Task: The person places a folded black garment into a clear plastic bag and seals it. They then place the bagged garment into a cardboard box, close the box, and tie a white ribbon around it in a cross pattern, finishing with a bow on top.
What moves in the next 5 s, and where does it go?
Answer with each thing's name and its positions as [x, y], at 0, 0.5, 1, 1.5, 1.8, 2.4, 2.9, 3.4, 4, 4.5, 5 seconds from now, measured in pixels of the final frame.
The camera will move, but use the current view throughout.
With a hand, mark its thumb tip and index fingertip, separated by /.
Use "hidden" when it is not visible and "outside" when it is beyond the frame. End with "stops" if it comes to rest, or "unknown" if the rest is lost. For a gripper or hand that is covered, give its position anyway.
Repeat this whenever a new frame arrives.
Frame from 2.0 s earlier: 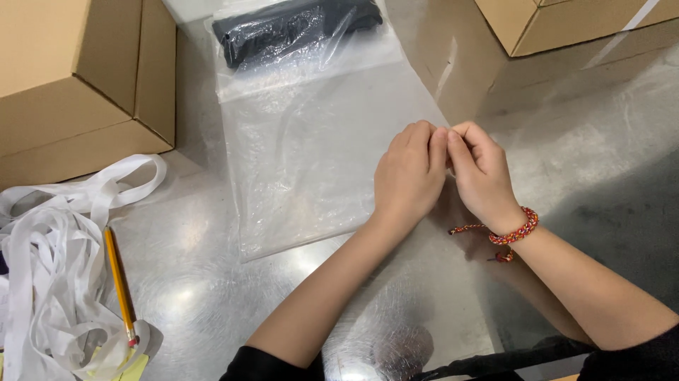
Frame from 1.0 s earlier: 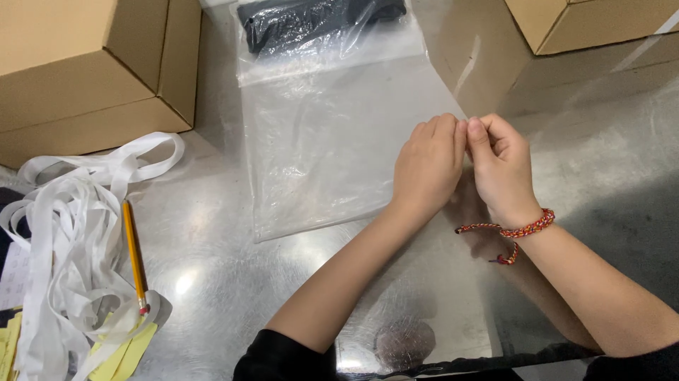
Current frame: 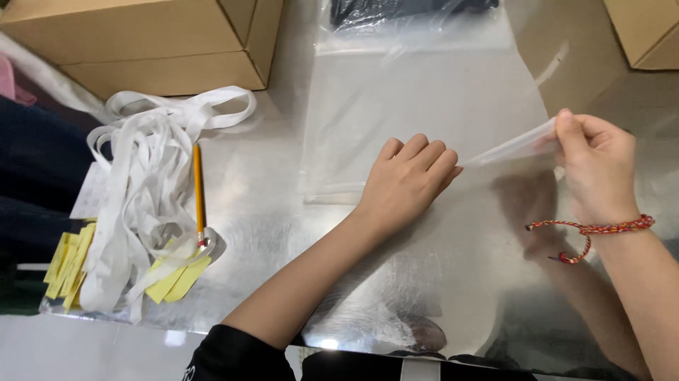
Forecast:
clear plastic bag with black garment: [416, 85] [430, 81] [425, 81] [426, 70] [425, 64] outside [405, 40] [411, 82] [409, 81] [420, 81] [420, 98]
left hand: [458, 161]/[444, 162] [357, 193]/[352, 192] [307, 140]/[302, 144] [334, 83]/[339, 91] [325, 71]/[335, 82] outside [289, 81]/[308, 105] [305, 81]/[300, 99] [328, 56]/[322, 72] [325, 56]/[323, 73] [317, 44]/[330, 61]
right hand: [565, 116]/[547, 130] [618, 101]/[601, 119] [631, 78]/[603, 119] [526, 59]/[529, 52] [524, 54]/[523, 61] outside [563, 87]/[551, 98] [545, 61]/[529, 73] [499, 30]/[497, 37] [522, 21]/[513, 27] [509, 46]/[507, 54]

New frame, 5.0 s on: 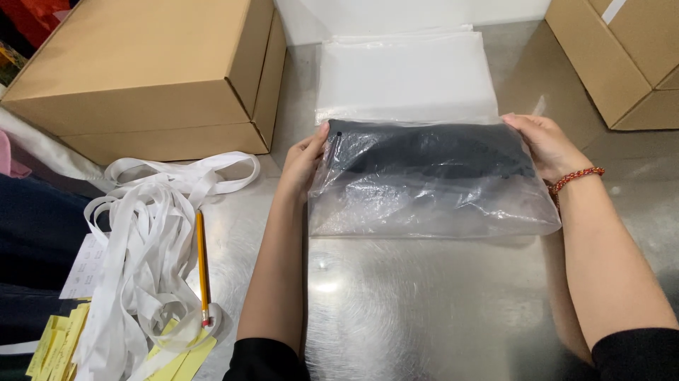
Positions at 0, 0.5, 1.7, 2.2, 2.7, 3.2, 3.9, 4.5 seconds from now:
clear plastic bag with black garment: [430, 175] [428, 184] [422, 175] [420, 178] [426, 192] [409, 198] [432, 199] [437, 181]
left hand: [325, 127]/[335, 137] [334, 145]/[339, 146] [303, 193]/[306, 193] [327, 232]/[314, 194] [322, 218]/[305, 189] [323, 217]/[311, 198] [332, 257]/[319, 233] [299, 239]/[293, 222]
right hand: [507, 120]/[505, 126] [500, 137]/[497, 140] [553, 182]/[539, 164] [550, 218]/[540, 191] [552, 215]/[546, 200] [529, 236]/[529, 208] [552, 202]/[548, 192] [566, 194]/[561, 193]

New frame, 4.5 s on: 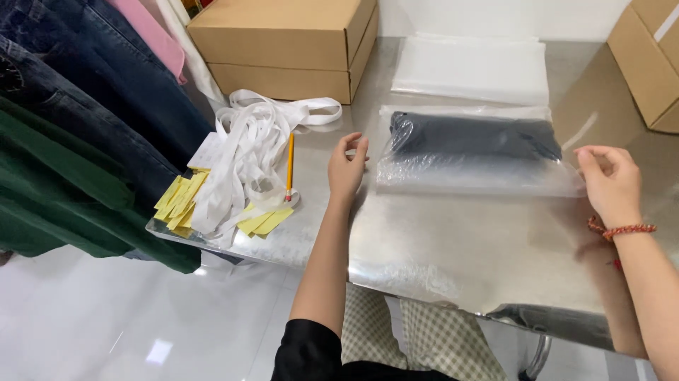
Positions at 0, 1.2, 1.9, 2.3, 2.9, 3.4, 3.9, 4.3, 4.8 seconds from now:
clear plastic bag with black garment: [475, 148] [456, 158] stops
brown cardboard mailer box: [284, 25] [266, 2] outside [423, 31] [451, 70] [468, 85] [488, 61] [494, 39] [462, 39]
left hand: [365, 143]/[360, 137] [319, 107]/[332, 101] [321, 108]/[335, 101] [354, 111]/[362, 111] [382, 125]/[388, 135] [393, 119]/[401, 121] outside outside [465, 4]/outside
right hand: [582, 156]/[578, 156] [344, 16]/[330, 51] outside [559, 51]/[528, 59] [585, 95]/[546, 106] [607, 100]/[566, 111] [632, 89]/[584, 85] [572, 115]/[610, 82] [550, 118]/[599, 86]

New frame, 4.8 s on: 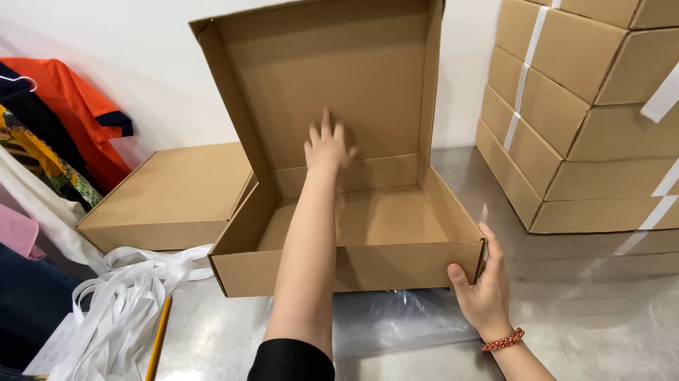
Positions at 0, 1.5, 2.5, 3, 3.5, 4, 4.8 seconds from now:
clear plastic bag with black garment: [387, 321] [375, 312] outside outside outside [382, 340] [372, 239]
brown cardboard mailer box: [350, 190] [350, 280] stops
left hand: [353, 151]/[339, 122] [268, 356]/[266, 367] outside outside outside outside/[205, 330] [310, 246]/[298, 220]
right hand: [448, 268]/[481, 227] [486, 308]/[492, 286] outside/[513, 379] [480, 352]/outside [491, 380]/[479, 368] [488, 360]/[473, 312] [409, 246]/[421, 230]

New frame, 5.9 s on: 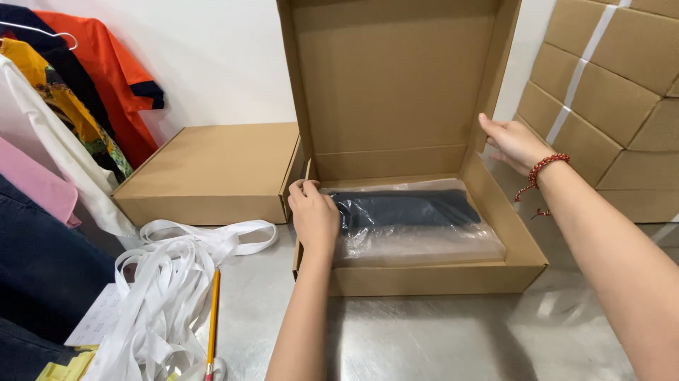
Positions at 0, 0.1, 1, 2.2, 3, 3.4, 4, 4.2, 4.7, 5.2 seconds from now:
brown cardboard mailer box: [403, 175] [405, 173] [436, 239] [444, 251] [465, 167] [457, 172] [441, 214] [432, 231] [430, 244] [443, 281]
left hand: [319, 198]/[317, 189] [319, 197]/[307, 181] [258, 227]/[262, 222] [281, 252]/[313, 228] [263, 154]/[287, 140] [302, 155]/[279, 140] [286, 199]/[303, 214] [295, 245]/[313, 245] [294, 276]/[314, 265] [281, 283]/[307, 289]
right hand: [479, 113]/[489, 127] [483, 116]/[489, 130] [554, 230]/[552, 236] [565, 285]/[554, 225] [648, 116]/[587, 92] [572, 145]/[563, 114] [588, 191]/[540, 183] [579, 222]/[525, 221] [560, 255]/[541, 244] [598, 287]/[565, 267]

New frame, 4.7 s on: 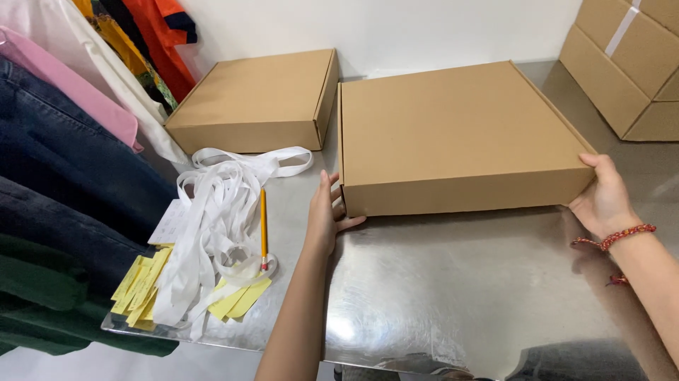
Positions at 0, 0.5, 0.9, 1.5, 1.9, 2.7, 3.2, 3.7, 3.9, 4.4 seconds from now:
brown cardboard mailer box: [451, 138] [462, 167] [454, 174] [389, 179] [357, 193] stops
bunch of white ribbon: [214, 222] [214, 222] [214, 222] [214, 222] [207, 222] [197, 228] [187, 248] [210, 231] [221, 224] [180, 254]
left hand: [324, 174]/[341, 172] [313, 179]/[336, 192] [332, 186]/[335, 196] [335, 189]/[333, 171] [149, 272]/[148, 267] [104, 297]/[109, 293] [46, 352]/[69, 334] [124, 328]/[134, 317] [186, 333]/[165, 331] outside
right hand: [586, 155]/[569, 149] [620, 181]/[590, 168] [610, 177]/[608, 161] [378, 255]/[343, 194] [349, 250]/[315, 202] [333, 251]/[306, 199] [176, 378]/[145, 358] [232, 242]/[228, 223] [239, 253]/[237, 259] [223, 302]/[220, 297]

